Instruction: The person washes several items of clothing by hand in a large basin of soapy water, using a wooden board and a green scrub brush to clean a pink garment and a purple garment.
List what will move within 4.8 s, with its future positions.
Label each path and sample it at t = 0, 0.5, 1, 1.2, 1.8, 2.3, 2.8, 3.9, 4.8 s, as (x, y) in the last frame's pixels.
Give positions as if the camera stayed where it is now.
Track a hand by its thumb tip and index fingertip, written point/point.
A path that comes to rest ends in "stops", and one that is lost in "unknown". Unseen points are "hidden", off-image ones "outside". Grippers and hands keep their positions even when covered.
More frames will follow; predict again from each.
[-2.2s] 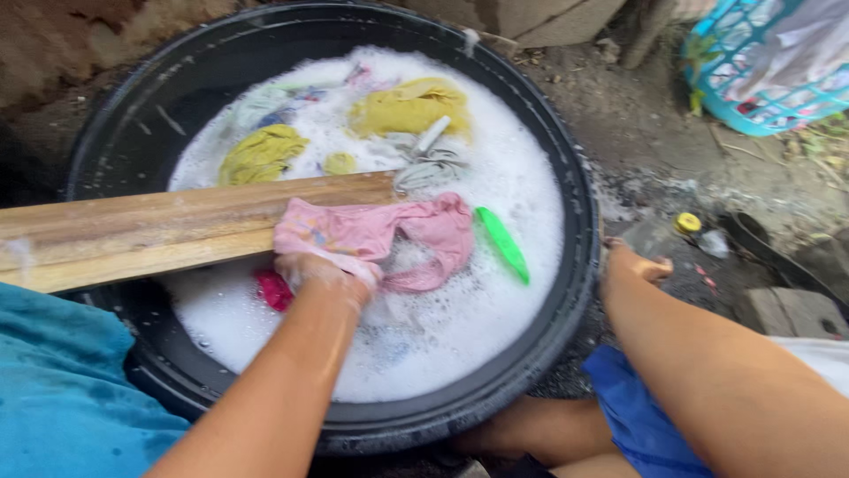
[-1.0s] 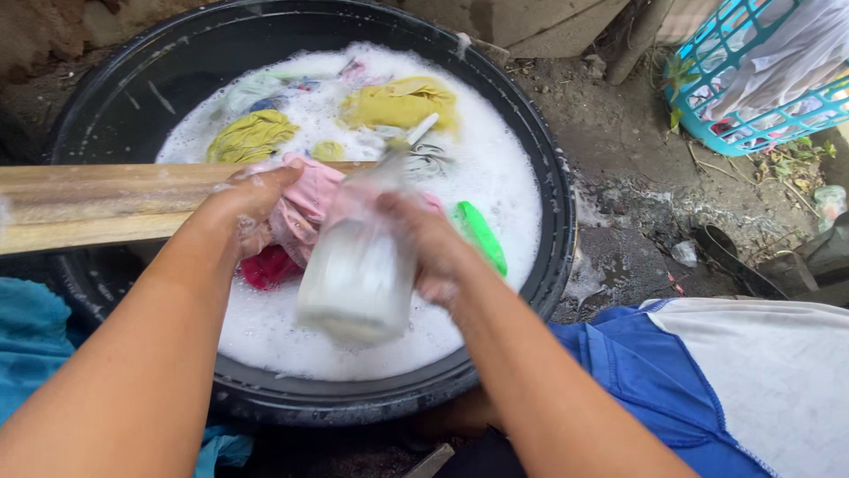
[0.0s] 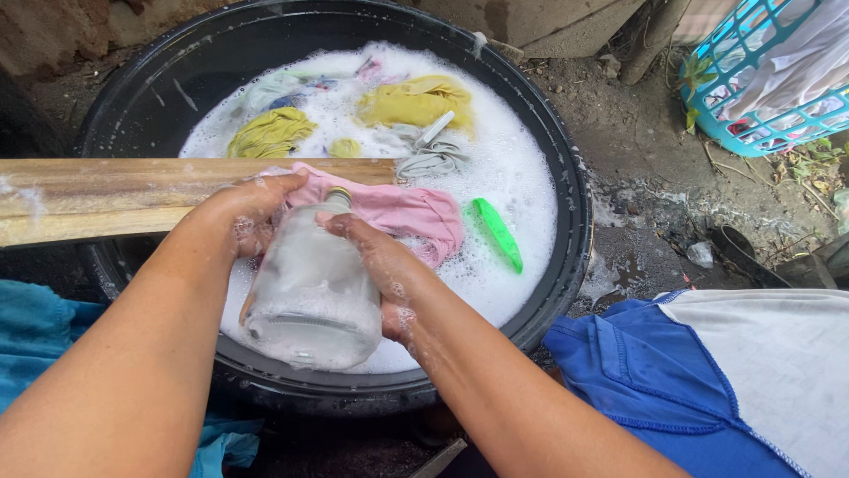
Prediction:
pink underwear: (387, 212) (377, 207) (372, 222) (372, 227) (378, 231) (369, 165) (393, 249) (313, 224) (288, 234)
clear bottle with yellow cap: (316, 285) (315, 308) (627, 92) (683, 164) (634, 275) stops
left hand: (304, 174)/(316, 202) (298, 161)/(313, 186) (304, 175)/(313, 189) (317, 189)/(322, 205) (333, 195)/(318, 215) (332, 114)/(352, 126) (386, 146)/(402, 148) (305, 191)/(310, 210) (334, 99)/(359, 122)
right hand: (321, 221)/(296, 235) (319, 242)/(297, 256) (623, 59)/(699, 51) (664, 162)/(731, 159) (629, 206)/(681, 212) (447, 118)/(416, 161) (371, 84)/(364, 99) (383, 204)/(379, 215) (268, 56)/(280, 75)

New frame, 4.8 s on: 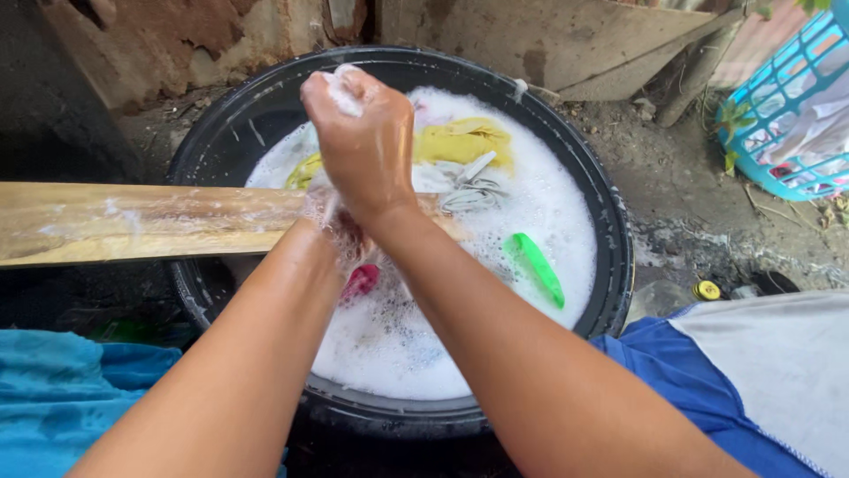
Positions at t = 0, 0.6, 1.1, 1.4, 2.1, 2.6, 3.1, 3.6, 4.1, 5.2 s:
pink underwear: (352, 239) (368, 151) (359, 214) (366, 209) (361, 196) (353, 197) (342, 198) (311, 204) (350, 202) (295, 206)
green scrub brush: (536, 268) (536, 268) (536, 268) (536, 268) (536, 268) (536, 268) (536, 268) (536, 268) (536, 268) (387, 211)
white soap bar: (476, 167) (476, 167) (476, 167) (426, 167) (263, 166) (246, 175) (216, 168) (91, 176) outside outside
left hand: (400, 127)/(418, 146) outside/(340, 39) (270, 187)/(271, 178) (296, 196)/(274, 184) (243, 202)/(231, 199) (226, 204)/(213, 199) (216, 208)/(207, 204) (214, 211)/(202, 207) (246, 217)/(235, 217) (196, 211)/(192, 208)
right hand: (348, 92)/(355, 108) (404, 101)/(416, 89) (462, 185)/(477, 174) (483, 160)/(507, 151) (267, 194)/(279, 182) (276, 213)/(280, 194) (274, 202)/(277, 188) (310, 214)/(312, 194) (207, 145)/(232, 124) (362, 213)/(375, 182)

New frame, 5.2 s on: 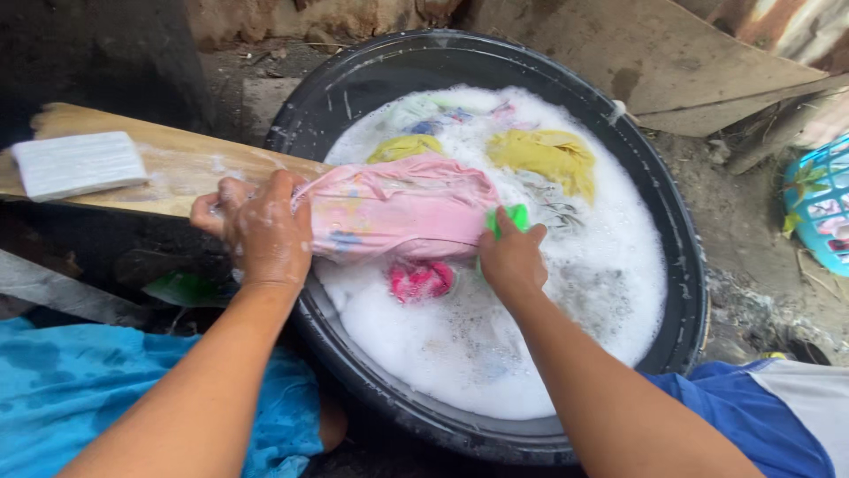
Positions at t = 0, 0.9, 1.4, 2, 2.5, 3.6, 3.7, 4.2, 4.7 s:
pink underwear: (405, 208) (409, 211) (437, 217) (417, 213) (413, 216) (406, 217) (454, 224) (443, 217) (420, 214)
green scrub brush: (503, 232) (475, 208) (375, 218) (519, 254) (497, 233) (490, 215) (394, 210) (389, 219) (458, 234)
left hand: (310, 198)/(306, 194) (327, 204)/(313, 200) (327, 205)/(317, 200) (326, 206)/(314, 197) (327, 209)/(316, 200) (330, 213)/(316, 210) (332, 207)/(319, 210) (335, 205)/(323, 201) (344, 210)/(321, 205)
right hand: (464, 224)/(479, 193) (436, 209)/(443, 190) (381, 243)/(385, 214) (478, 242)/(491, 219) (454, 221)/(461, 208) (455, 218)/(460, 199) (385, 237)/(387, 209) (391, 243)/(398, 211) (440, 249)/(448, 223)

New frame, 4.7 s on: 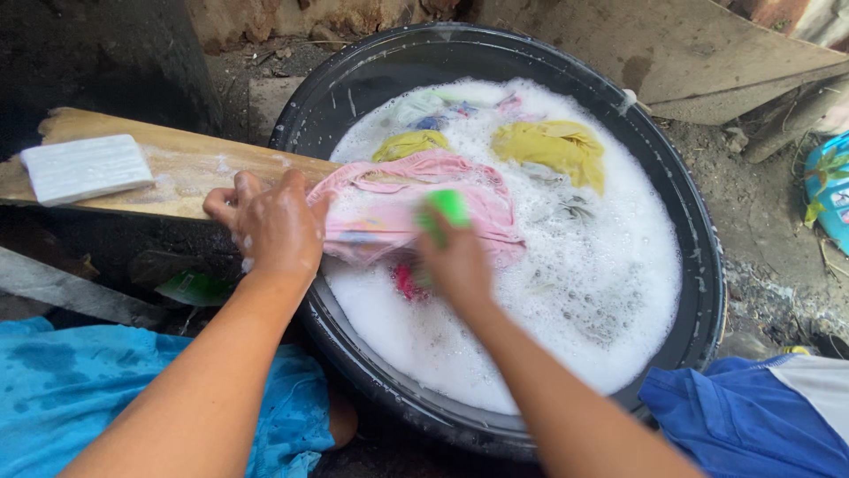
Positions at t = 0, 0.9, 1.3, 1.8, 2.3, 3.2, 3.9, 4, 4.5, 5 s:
pink underwear: (405, 206) (553, 156) (485, 200) (414, 208) (465, 215) (492, 90) (459, 196) (424, 195) (458, 194) (430, 200)
green scrub brush: (439, 226) (761, 189) (596, 79) (497, 217) (407, 170) (640, 115) (551, 266) (474, 211) (402, 183) (380, 190)
left hand: (325, 203)/(301, 198) (435, 76)/(404, 82) (366, 204)/(365, 196) (318, 177)/(315, 175) (319, 191)/(315, 183) outside (363, 202)/(359, 216) (360, 200)/(359, 213) (336, 189)/(333, 203) (311, 201)/(291, 203)
right hand: (426, 240)/(435, 214) (777, 121)/(759, 127) (536, 90)/(565, 59) (469, 209)/(480, 189) (393, 202)/(398, 176) (616, 110)/(612, 119) (532, 251)/(552, 245) (459, 215)/(487, 193) (400, 211)/(414, 177) (389, 222)/(392, 186)

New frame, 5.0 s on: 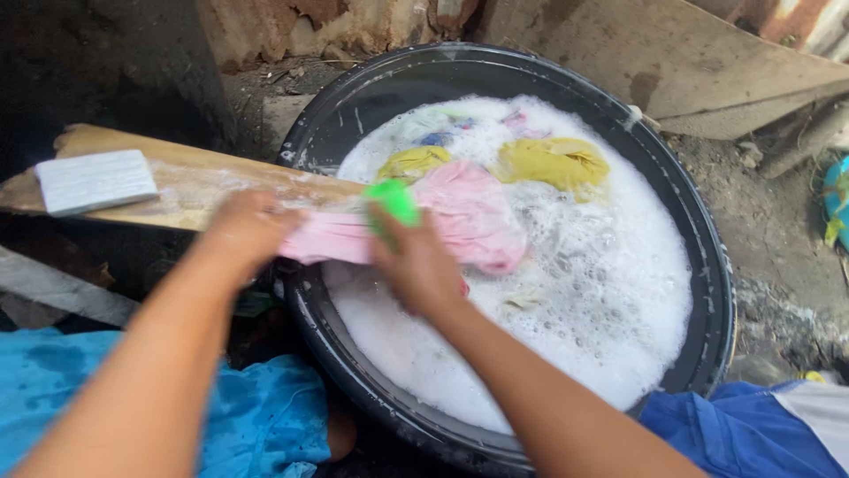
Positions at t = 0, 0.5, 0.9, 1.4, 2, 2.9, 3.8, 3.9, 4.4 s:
pink underwear: (438, 223) (393, 242) (397, 241) (446, 236) (415, 233) (340, 256) (418, 255) (436, 258) (439, 256)
green scrub brush: (389, 212) (477, 213) (481, 208) (534, 226) (457, 212) (361, 202) (518, 245) (551, 283) (344, 213)
left hand: (322, 222)/(305, 223) (298, 245)/(278, 248) (309, 245)/(289, 253) (367, 270)/(348, 224) (402, 174)/(389, 175) (292, 223)/(275, 236) (386, 216)/(378, 215) (412, 219)/(402, 234) (312, 234)/(290, 238)
right hand: (396, 243)/(401, 209) (444, 217)/(452, 193) (446, 218)/(456, 195) (537, 205)/(529, 204) (459, 205)/(476, 172) (364, 218)/(366, 186) (479, 263)/(495, 261) (500, 283)/(515, 288) (349, 240)/(351, 203)

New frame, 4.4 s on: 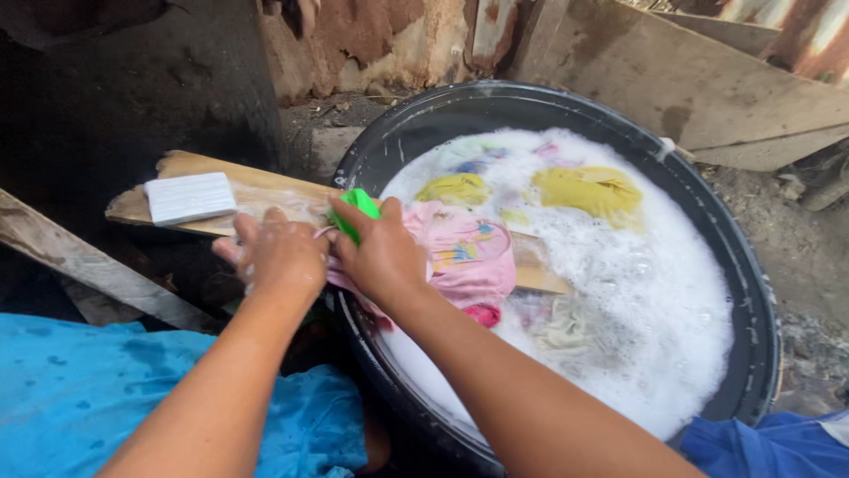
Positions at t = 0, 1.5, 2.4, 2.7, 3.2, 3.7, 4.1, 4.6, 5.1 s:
pink underwear: (444, 255) (521, 103) (379, 237) (395, 237) (437, 284) (470, 261) (434, 267) (414, 262) (412, 267)
green scrub brush: (354, 215) (724, 141) (446, 206) (492, 234) (531, 179) (651, 215) (591, 256) (517, 250) (492, 236)
left hand: (325, 234)/(304, 239) outside/(427, 27) (283, 230)/(270, 217) (315, 237)/(304, 225) (355, 357)/(345, 337) (341, 204)/(323, 208) (329, 223)/(317, 212) (308, 222)/(294, 209) (308, 223)/(294, 208)
right hand: (360, 240)/(361, 205) (676, 130)/(684, 117) (419, 203)/(429, 187) (468, 224)/(480, 203) (491, 215)/(518, 201) (626, 198)/(632, 194) (542, 256)/(559, 235) (492, 224)/(503, 205) (467, 217)/(473, 206)

